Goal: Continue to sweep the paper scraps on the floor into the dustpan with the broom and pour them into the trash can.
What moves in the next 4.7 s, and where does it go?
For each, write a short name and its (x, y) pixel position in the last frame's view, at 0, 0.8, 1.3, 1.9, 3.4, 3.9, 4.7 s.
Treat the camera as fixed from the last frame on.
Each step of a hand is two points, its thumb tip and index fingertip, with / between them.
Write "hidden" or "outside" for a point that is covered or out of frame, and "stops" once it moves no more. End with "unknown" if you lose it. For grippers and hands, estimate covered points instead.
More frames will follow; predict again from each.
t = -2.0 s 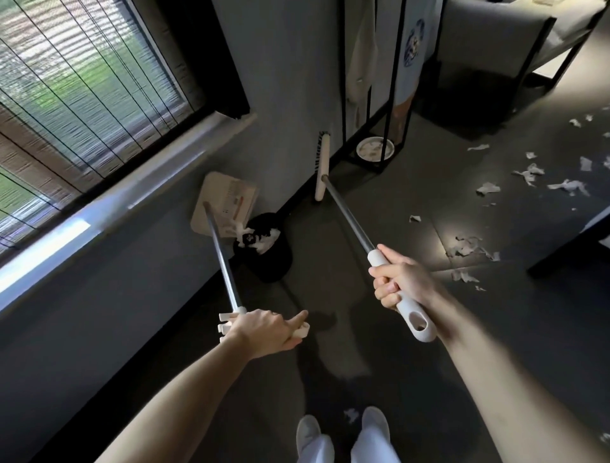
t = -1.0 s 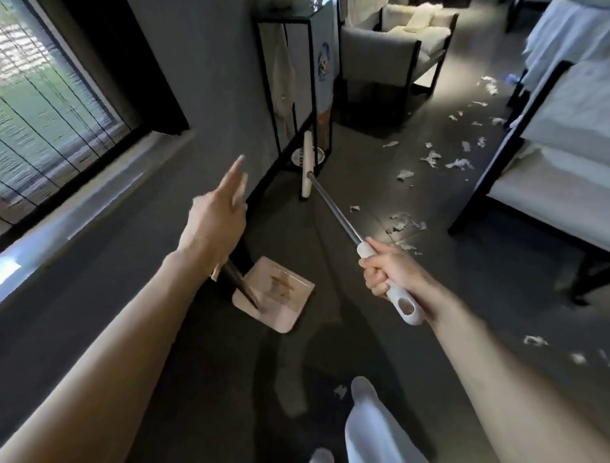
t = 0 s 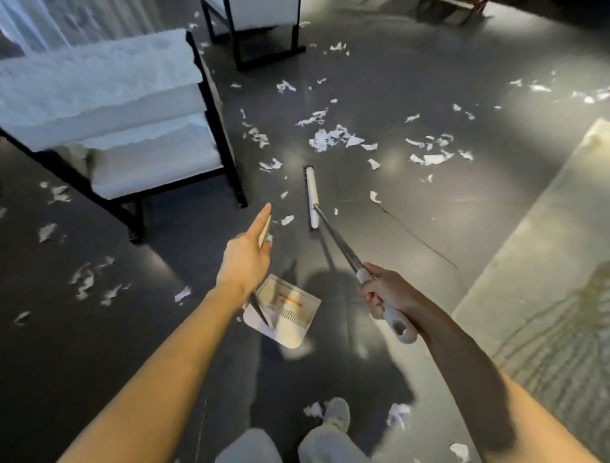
broom with white grip and metal shaft: (342, 245) (421, 51) outside outside outside outside outside
beige long-handled dustpan: (282, 311) (390, 71) outside outside outside outside outside
left hand: (266, 240)/(264, 200) (376, 33)/(382, 8) outside outside outside outside outside
right hand: (359, 292)/(353, 275) (429, 73)/(424, 64) outside outside outside outside outside

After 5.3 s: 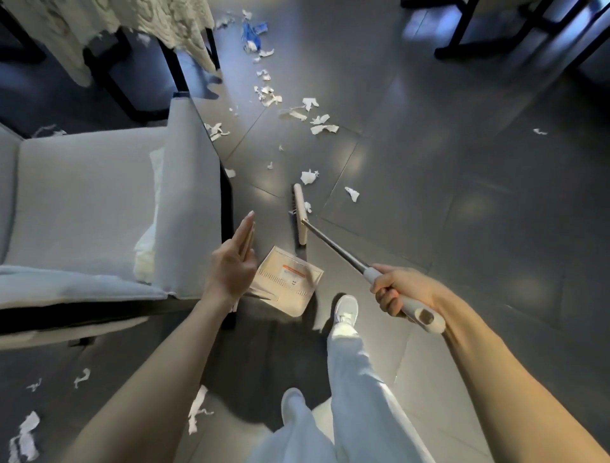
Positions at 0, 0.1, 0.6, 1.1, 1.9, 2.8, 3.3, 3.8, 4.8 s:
broom with white grip and metal shaft: (341, 252) (347, 220) (347, 114) (348, 146) (390, 118) (446, 99) (581, 50) outside outside
beige long-handled dustpan: (286, 282) (294, 255) (320, 152) (314, 134) (334, 120) (406, 88) (538, 34) outside outside
twisted white paper scrap: (305, 208) (305, 208) (305, 208) (324, 137) hidden hidden hidden hidden hidden
crumpled white paper scrap: (309, 177) (309, 177) (309, 177) (316, 138) hidden hidden hidden hidden hidden
left hand: (249, 252)/(246, 211) (257, 230)/(257, 191) (285, 136)/(283, 103) (283, 109)/(285, 80) (313, 101)/(322, 70) (392, 62)/(405, 34) (520, 9)/outside outside outside
right hand: (371, 292)/(360, 266) (375, 254)/(366, 231) (370, 138)/(359, 140) (382, 163)/(369, 166) (415, 144)/(404, 141) (474, 120)/(456, 124) (597, 72)/(585, 69) outside outside

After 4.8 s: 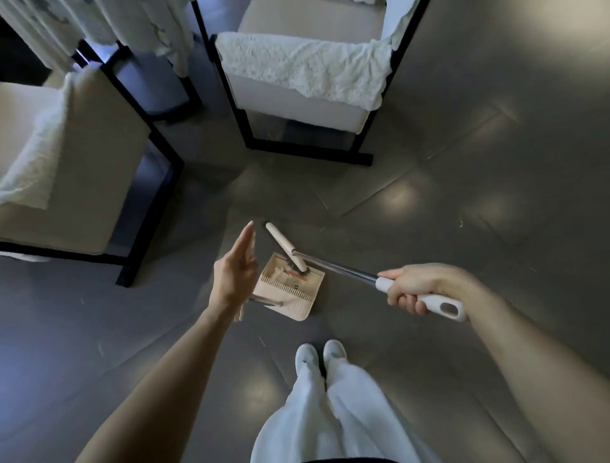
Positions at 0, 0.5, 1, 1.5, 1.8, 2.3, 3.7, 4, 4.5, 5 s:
broom with white grip and metal shaft: (349, 272) (487, 230) (572, 203) (529, 207) (455, 229) (230, 409) outside outside outside outside
beige long-handled dustpan: (289, 286) (411, 232) (519, 199) (488, 205) (396, 251) outside outside outside outside outside
left hand: (248, 265)/(249, 223) (382, 204)/(402, 170) (498, 165)/(516, 138) (454, 176)/(463, 141) (357, 243)/(352, 204) outside outside outside outside outside
right hand: (392, 301)/(373, 275) (512, 269)/(501, 245) (600, 237)/(583, 228) (574, 236)/(540, 217) (505, 254)/(472, 229) (290, 407)/(256, 380) outside outside outside outside

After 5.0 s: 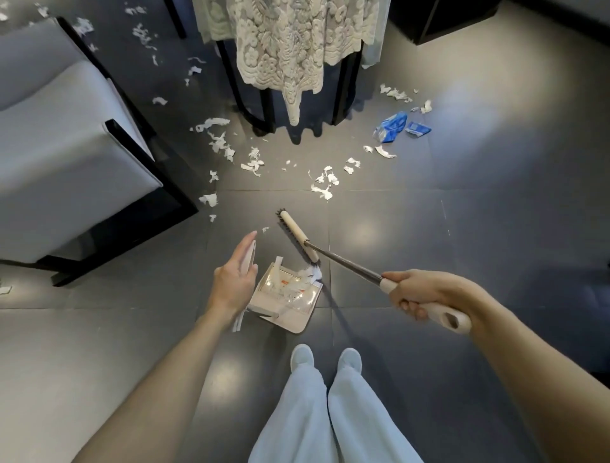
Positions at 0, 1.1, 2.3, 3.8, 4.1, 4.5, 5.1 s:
broom with white grip and metal shaft: (355, 266) (283, 189) (293, 171) (357, 102) (370, 81) (420, 57) (454, 52)
beige long-handled dustpan: (286, 298) (249, 214) (253, 172) (322, 87) (330, 68) (366, 54) (422, 39)
large crumpled blue wrapper: (391, 127) (391, 127) (391, 127) (391, 127) (391, 127) (391, 127) (441, 25)
torn white paper scrap: (313, 274) (280, 235) hidden hidden hidden hidden hidden
left hand: (254, 265)/(256, 231) (201, 193)/(192, 160) (226, 147)/(226, 115) (301, 61)/(313, 30) (314, 49)/(326, 17) (356, 32)/(368, 4) (401, 14)/outside
right hand: (393, 297)/(372, 279) (311, 207)/(300, 207) (318, 186)/(311, 193) (387, 112)/(371, 118) (392, 98)/(378, 98) (432, 77)/(422, 79) (475, 61)/(458, 69)

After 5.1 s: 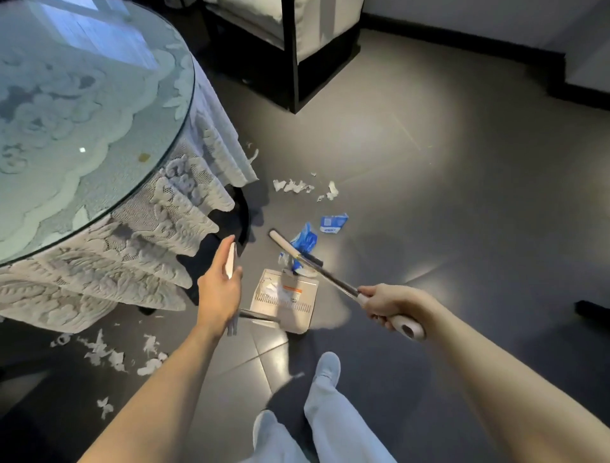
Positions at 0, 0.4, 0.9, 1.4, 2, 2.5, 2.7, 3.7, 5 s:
broom with white grip and metal shaft: (335, 282) (363, 276) (381, 201) (363, 179) (388, 132) (405, 112) (395, 126) (323, 71) (344, 42)
beige long-handled dustpan: (283, 301) (299, 280) (313, 231) (320, 188) (342, 149) (363, 142) (362, 137) (313, 109) (332, 85)
large crumpled blue wrapper: (303, 242) (310, 260) (323, 212) (326, 171) (348, 144) (371, 130) (367, 125) (312, 101) (332, 80)
small flat blue wrapper: (333, 223) (333, 223) (333, 223) (335, 220) (333, 226) (342, 209) (337, 207) hidden hidden
left hand: (237, 267)/(233, 233) (252, 247)/(252, 213) (284, 197)/(286, 162) (297, 160)/(302, 128) (312, 130)/(305, 105) (328, 122)/(319, 100) (325, 118)/(315, 97) (278, 96)/(261, 77) (297, 82)/(283, 64)
right hand: (370, 309)/(351, 300) (416, 307)/(383, 282) (409, 238)/(390, 221) (389, 199)/(374, 198) (429, 139)/(403, 138) (430, 123)/(415, 128) (425, 133)/(405, 135) (352, 71)/(341, 84) (372, 37)/(358, 48)

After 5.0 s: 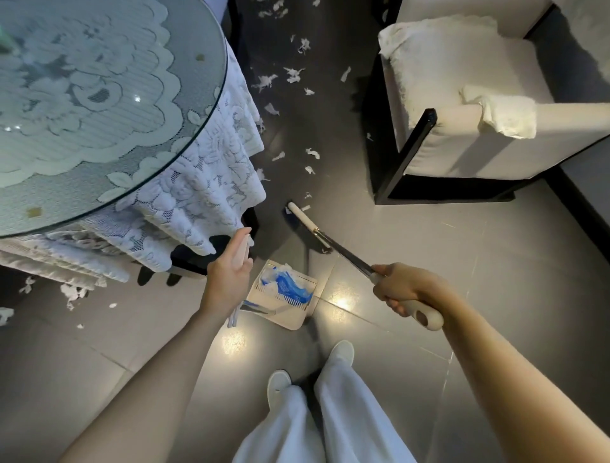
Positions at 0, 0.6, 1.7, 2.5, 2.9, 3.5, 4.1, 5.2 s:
broom with white grip and metal shaft: (353, 259) (297, 323) (231, 329) (211, 354) (289, 315) (375, 171) (361, 158) (358, 73)
beige long-handled dustpan: (281, 295) (244, 326) (176, 344) (165, 357) (232, 310) (311, 209) (324, 169) (330, 88)
large crumpled blue wrapper: (290, 288) (247, 321) (181, 338) (166, 350) (234, 301) (314, 201) (327, 163) (332, 84)
left hand: (247, 259)/(251, 229) (208, 285)/(207, 253) (134, 307)/(129, 276) (125, 317)/(118, 287) (188, 283)/(186, 252) (273, 184)/(271, 158) (283, 138)/(280, 114) (302, 73)/(302, 46)
right hand: (379, 291)/(368, 277) (334, 357)/(320, 341) (269, 354)/(257, 338) (243, 385)/(236, 375) (323, 352)/(309, 336) (396, 190)/(387, 185) (398, 170)/(377, 168) (379, 85)/(369, 87)

